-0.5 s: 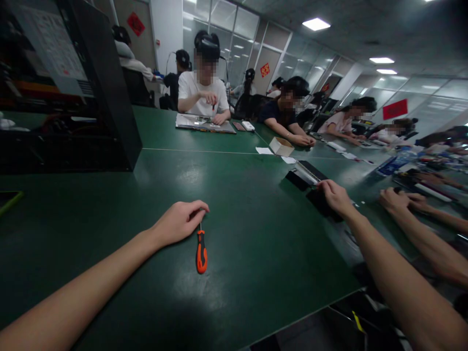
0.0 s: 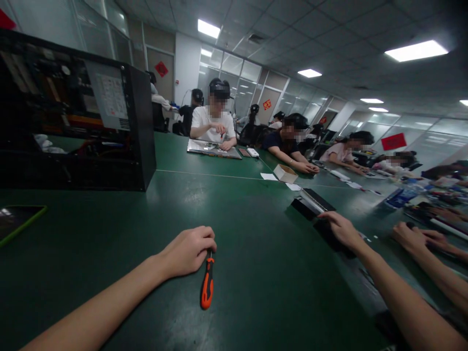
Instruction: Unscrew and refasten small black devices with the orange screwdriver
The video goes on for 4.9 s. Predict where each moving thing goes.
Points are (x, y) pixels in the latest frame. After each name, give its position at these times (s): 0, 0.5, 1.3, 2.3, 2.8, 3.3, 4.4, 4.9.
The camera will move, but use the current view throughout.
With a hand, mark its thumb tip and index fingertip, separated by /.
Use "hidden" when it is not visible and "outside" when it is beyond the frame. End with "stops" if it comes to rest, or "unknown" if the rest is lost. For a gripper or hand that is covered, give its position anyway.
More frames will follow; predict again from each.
orange and black screwdriver: (208, 279) (209, 282) (223, 279) (203, 247) (234, 195) (249, 208) (244, 226) (246, 228)
small black device body with green circuit board: (303, 211) (303, 211) (303, 211) (218, 256) (213, 254) (215, 251) stops
flat black device cover: (304, 208) (304, 208) (304, 208) (219, 252) (213, 250) (216, 248) stops
left hand: (203, 249)/(212, 255) (205, 251)/(211, 258) (215, 252)/(217, 253) (207, 226)/(214, 227) (217, 252)/(217, 220) (225, 268)/(227, 227) (224, 269)/(223, 231) (217, 270)/(218, 228)
right hand: (324, 218)/(316, 218) (310, 221)/(317, 222) (313, 206)/(316, 206) (205, 287)/(217, 245) (208, 207)/(215, 207) (228, 219)/(233, 219) (232, 236)/(239, 239) (233, 240)/(229, 240)

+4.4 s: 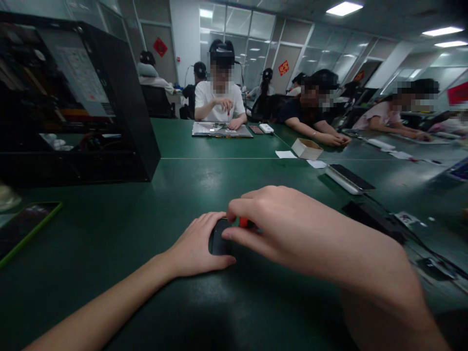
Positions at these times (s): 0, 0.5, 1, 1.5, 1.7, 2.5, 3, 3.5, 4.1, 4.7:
orange and black screwdriver: (244, 222) (245, 225) (250, 228) (243, 222) (242, 223) (233, 200) (234, 201) (238, 203) (232, 202) (233, 202)
right hand: (232, 232)/(241, 235) (232, 238)/(228, 237) (243, 237)/(233, 236) (228, 227)/(220, 221) (234, 228)/(217, 223) (231, 204)/(222, 204) (225, 207)/(222, 205) (226, 211)/(222, 201) (221, 206)/(217, 192) (225, 204)/(225, 192)

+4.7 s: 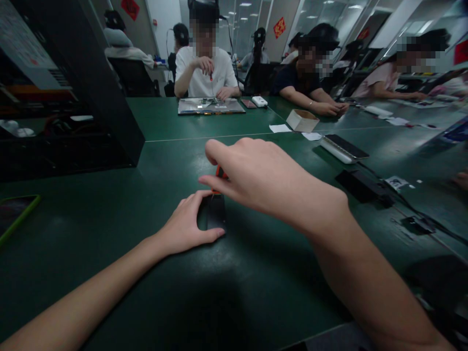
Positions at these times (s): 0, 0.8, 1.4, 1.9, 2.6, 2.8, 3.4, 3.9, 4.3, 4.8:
orange and black screwdriver: (219, 178) (206, 170) (218, 178) (214, 177) (212, 180) (219, 175) (248, 184) (256, 187) (257, 185) (254, 188)
left hand: (222, 230)/(215, 195) (222, 229)/(215, 195) (222, 231)/(216, 195) (223, 230)/(216, 195) (222, 230)/(215, 195) (224, 232)/(218, 194) (223, 227)/(215, 209) (223, 227)/(218, 209) stops
right hand: (209, 181)/(210, 169) (201, 175)/(187, 169) (218, 187)/(208, 180) (214, 184)/(193, 179) (210, 184)/(188, 182) (220, 186)/(210, 183) (244, 191)/(241, 191) (256, 190)/(250, 193) stops

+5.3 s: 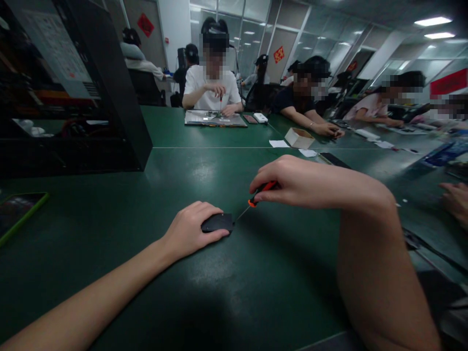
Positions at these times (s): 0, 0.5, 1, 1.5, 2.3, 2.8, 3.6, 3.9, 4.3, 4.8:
orange and black screwdriver: (258, 195) (259, 194) (260, 194) (260, 194) (259, 192) (260, 192) (262, 191) (267, 194) (269, 208) (273, 218)
right hand: (258, 197)/(251, 202) (259, 198)/(251, 201) (259, 198)/(251, 202) (260, 196)/(251, 200) (261, 194)/(253, 200) (261, 194)/(254, 200) (260, 194)/(255, 198) (259, 203)/(260, 202) (262, 214)/(264, 214) (261, 221)/(277, 226)

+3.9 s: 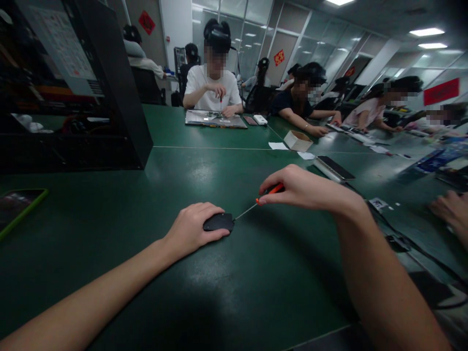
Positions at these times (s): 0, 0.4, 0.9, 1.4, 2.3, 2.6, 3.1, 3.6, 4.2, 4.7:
orange and black screwdriver: (267, 195) (268, 208) (272, 218) (255, 221) (252, 218) (250, 218) (251, 220) (257, 205) (245, 210) (247, 212)
flat black device cover: (216, 222) (216, 222) (216, 222) (216, 218) (220, 220) (218, 219) (219, 214) (207, 196) (209, 207) (208, 211)
left hand: (227, 232)/(224, 214) (227, 231)/(223, 216) (227, 229)/(224, 216) (228, 227)/(224, 212) (219, 230)/(221, 214) (219, 229)/(219, 212) (218, 221)/(218, 208) (202, 190)/(203, 201) (200, 199)/(203, 196) (207, 207)/(205, 208)
right hand: (259, 204)/(260, 202) (261, 214)/(263, 215) (260, 222)/(276, 226) (243, 228)/(254, 232) (243, 222)/(248, 220) (242, 224)/(241, 223) (245, 225)/(245, 222) (251, 210)/(248, 204) (238, 219)/(234, 206) (219, 239)/(215, 214)

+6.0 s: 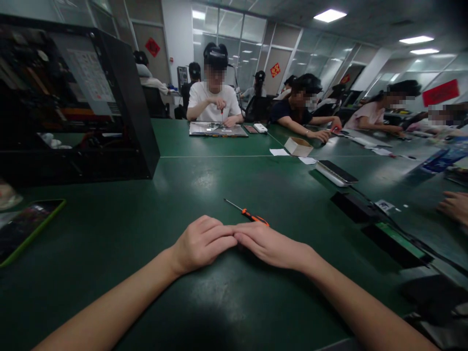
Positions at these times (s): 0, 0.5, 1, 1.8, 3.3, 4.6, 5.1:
orange and black screwdriver: (251, 216) (251, 216) (251, 216) (251, 216) (251, 216) (244, 210) (239, 219)
flat black device cover: (305, 228) (391, 231) (390, 233) (390, 236) stops
small black device: (353, 208) (353, 208) (353, 208) (353, 208) (350, 206) (216, 210) (219, 212)
left hand: (227, 242)/(238, 242) (235, 247)/(240, 242) (231, 241)/(234, 240) (232, 242)/(235, 242) (219, 216)/(221, 217) (212, 208)/(203, 192) (224, 223)/(210, 198)
right hand: (236, 237)/(217, 233) (376, 228)/(375, 218) (386, 228)/(382, 219) (399, 224)/(392, 221) (346, 205)/(359, 205) (240, 214)/(237, 211) (233, 226)/(232, 217)

